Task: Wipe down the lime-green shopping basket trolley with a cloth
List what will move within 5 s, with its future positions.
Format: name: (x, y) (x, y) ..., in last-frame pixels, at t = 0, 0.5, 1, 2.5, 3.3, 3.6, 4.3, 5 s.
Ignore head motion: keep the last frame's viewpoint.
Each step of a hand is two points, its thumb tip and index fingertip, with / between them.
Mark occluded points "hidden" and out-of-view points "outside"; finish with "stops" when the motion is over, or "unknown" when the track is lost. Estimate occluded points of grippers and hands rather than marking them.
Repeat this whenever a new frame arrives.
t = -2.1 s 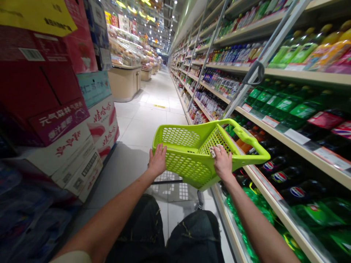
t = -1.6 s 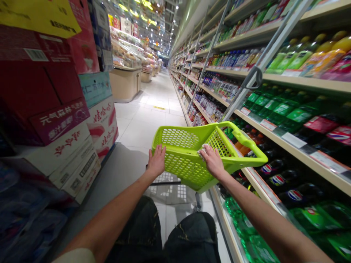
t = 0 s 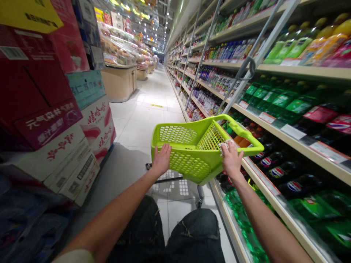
lime-green shopping basket trolley: (194, 150) (194, 150) (194, 150) (192, 142) (194, 145) (193, 144) stops
white wiping cloth: (225, 146) (246, 146) (226, 148) (186, 151) (193, 161) (187, 160) (187, 159) (211, 166)
left hand: (167, 160)/(171, 147) (170, 161)/(174, 148) (171, 162)/(174, 148) (165, 174)/(169, 158) (165, 168)/(170, 156) (166, 172)/(173, 157) (162, 170)/(169, 156) (167, 170)/(175, 156)
right hand: (223, 154)/(219, 146) (240, 153)/(238, 146) (225, 156)/(221, 147) (188, 161)/(182, 153) (191, 174)/(187, 164) (185, 172)/(182, 160) (188, 170)/(183, 160) (208, 172)/(207, 163)

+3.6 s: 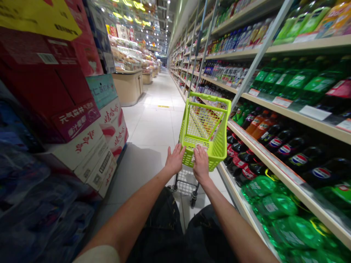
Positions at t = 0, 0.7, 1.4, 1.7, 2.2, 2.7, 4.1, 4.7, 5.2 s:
white wiping cloth: (199, 148) (198, 148) (223, 154) (210, 153) (192, 163) (204, 165) (214, 165) (196, 159) (191, 159)
left hand: (179, 160)/(185, 147) (174, 159)/(180, 146) (179, 159)/(186, 146) (179, 157)/(186, 146) (170, 161)/(179, 151) (186, 158)/(194, 148) (183, 161)/(189, 148) (180, 159)/(187, 148) (172, 156)/(178, 143)
right hand: (197, 160)/(193, 149) (200, 158)/(194, 149) (221, 160)/(218, 152) (213, 162)/(207, 153) (190, 171)/(185, 166) (201, 173)/(196, 168) (215, 174)/(209, 165) (196, 171)/(190, 165) (191, 170)/(185, 165)

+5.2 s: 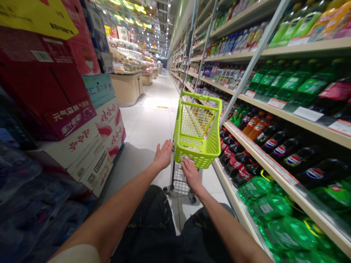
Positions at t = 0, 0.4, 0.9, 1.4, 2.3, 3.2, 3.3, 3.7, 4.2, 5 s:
white wiping cloth: (185, 159) (188, 165) (204, 150) (207, 152) (204, 152) (203, 149) (212, 149) (210, 148) (207, 150) (216, 157)
left hand: (166, 155)/(173, 143) (171, 154)/(177, 143) (176, 155)/(182, 146) (179, 156)/(183, 147) (179, 161)/(186, 149) (179, 158)/(186, 147) (179, 159)/(186, 147) (180, 159)/(187, 148) (181, 154)/(184, 146) (198, 156)/(199, 150)
right hand: (185, 170)/(179, 164) (187, 172)/(181, 167) (205, 160)/(199, 154) (208, 160)/(202, 152) (207, 159)/(201, 151) (205, 158)/(199, 150) (210, 158)/(205, 150) (209, 157)/(204, 148) (207, 158)/(203, 149) (218, 165)/(212, 154)

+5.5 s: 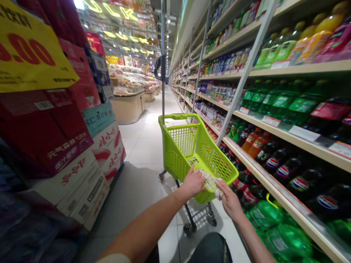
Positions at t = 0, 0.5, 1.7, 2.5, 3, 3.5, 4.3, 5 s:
lime-green shopping basket trolley: (192, 158) (189, 160) (187, 165) (188, 165) (187, 164) (182, 162) stops
white wiping cloth: (219, 186) (224, 185) (199, 168) (196, 164) (194, 162) (196, 163) (225, 173) (234, 174)
left hand: (208, 191)/(204, 182) (190, 174)/(191, 161) unknown
right hand: (223, 196)/(215, 184) (223, 191)/(217, 180) (202, 168)/(197, 161) unknown

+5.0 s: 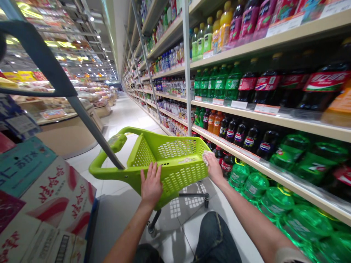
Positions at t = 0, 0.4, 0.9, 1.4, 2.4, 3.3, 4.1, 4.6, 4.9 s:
lime-green shopping basket trolley: (159, 167) (158, 167) (158, 166) (158, 167) (162, 164) stops
white wiping cloth: (206, 156) (204, 158) (208, 172) (199, 173) (179, 177) (161, 186) (136, 187) (152, 186) (156, 170)
left hand: (158, 181)/(161, 166) (159, 181)/(160, 166) (159, 183)/(160, 166) (159, 183)/(160, 166) (154, 194)/(158, 177) (133, 211)/(136, 189) (123, 217)/(122, 194) (134, 207)/(133, 186) (141, 202)/(142, 182)
right hand: (208, 163)/(203, 156) (206, 167)/(199, 158) (212, 178)/(206, 168) (204, 181)/(195, 172) (183, 185)/(173, 180) (163, 194)/(155, 192) (136, 202)/(130, 199) (154, 193)/(145, 189) (163, 179)/(154, 174)

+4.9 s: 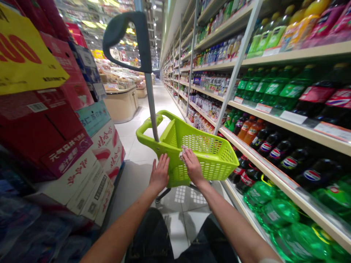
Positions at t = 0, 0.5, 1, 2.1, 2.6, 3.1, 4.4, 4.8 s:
white wiping cloth: (183, 153) (201, 158) (210, 160) (225, 177) (230, 177) (211, 158) hidden (225, 159)
left hand: (165, 173)/(169, 158) (182, 171)/(187, 160) (193, 174)/(200, 163) (205, 174)/(212, 164) (199, 169)/(205, 158) (190, 164)/(194, 153) (187, 168)/(190, 154) (187, 169)/(190, 154)
right hand: (187, 162)/(181, 155) (203, 167)/(197, 160) (212, 172)/(206, 165) (230, 183)/(224, 171) (235, 181)/(233, 170) (211, 166)/(206, 157) unknown

